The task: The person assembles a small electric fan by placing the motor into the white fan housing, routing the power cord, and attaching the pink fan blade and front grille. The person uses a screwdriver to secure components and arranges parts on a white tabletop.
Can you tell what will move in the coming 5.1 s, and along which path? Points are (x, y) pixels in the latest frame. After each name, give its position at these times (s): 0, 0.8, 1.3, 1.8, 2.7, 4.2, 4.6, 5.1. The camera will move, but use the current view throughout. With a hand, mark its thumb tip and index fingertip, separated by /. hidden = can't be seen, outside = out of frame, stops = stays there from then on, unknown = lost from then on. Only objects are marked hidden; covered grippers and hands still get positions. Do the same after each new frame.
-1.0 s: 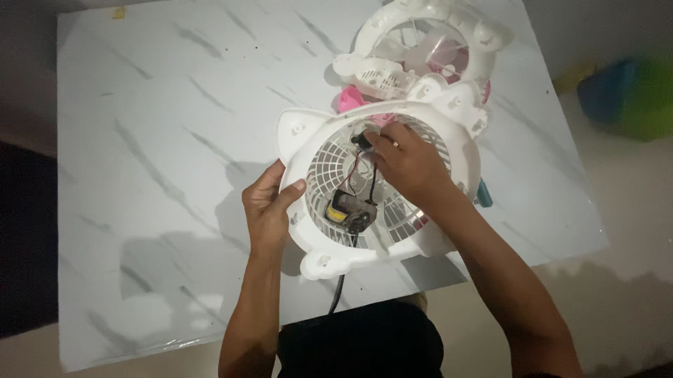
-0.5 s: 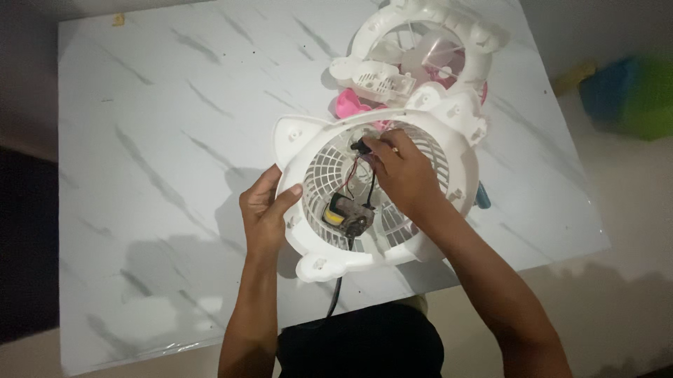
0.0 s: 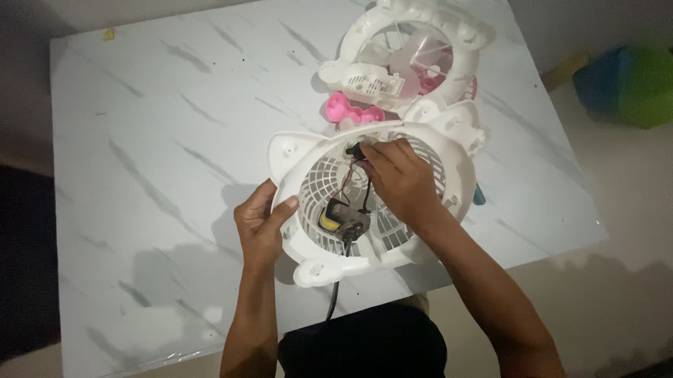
white cat-shaped fan housing with motor: (373, 200) (382, 203) (380, 202) (377, 198) (378, 199) (384, 201) stops
small black wired switch: (357, 151) (365, 160) (364, 161) (368, 159) (374, 176) (370, 157) (373, 158) (376, 161)
left hand: (294, 202)/(288, 176) (301, 209)/(299, 190) (299, 210)/(295, 190) (298, 201)/(291, 177) (298, 202)/(293, 179) (304, 205)/(299, 184) stops
right hand: (364, 165)/(363, 145) (371, 171)/(376, 156) (369, 170)/(374, 155) (367, 171)/(375, 161) (375, 190)/(386, 151) (373, 171)/(382, 156) (378, 163)/(385, 152) (381, 160)/(387, 151)

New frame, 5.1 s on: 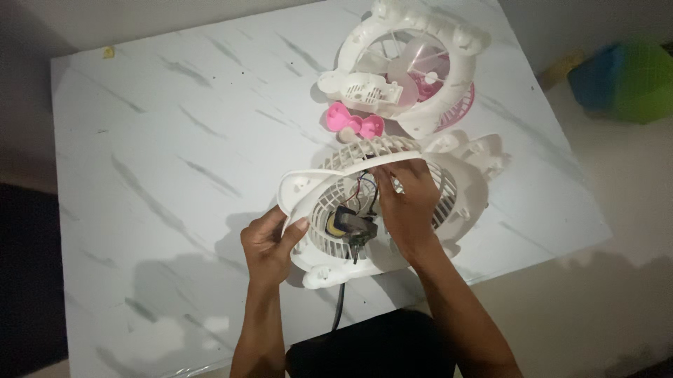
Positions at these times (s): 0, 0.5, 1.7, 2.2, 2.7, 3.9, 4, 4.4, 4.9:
white cat-shaped fan housing with motor: (386, 208) (370, 191) (353, 183) stops
small black wired switch: (372, 169) (352, 152) (339, 157) (337, 165) (336, 167) (344, 165) (345, 167) (343, 172) (346, 167)
left hand: (302, 221)/(297, 199) (292, 193)/(285, 167) (283, 178)/(280, 150) (283, 179)/(281, 154) (317, 168)/(323, 161) (339, 172)/(344, 159) (338, 178)/(342, 162) (338, 181)/(338, 172) (339, 175)/(342, 161)
right hand: (377, 168)/(382, 160) (360, 161)/(366, 147) (343, 160)/(346, 149) (343, 166)/(344, 160) (346, 165)/(344, 162) (400, 168)/(398, 159) (399, 168)/(398, 159) (400, 176)/(399, 167) (399, 175)/(398, 163)

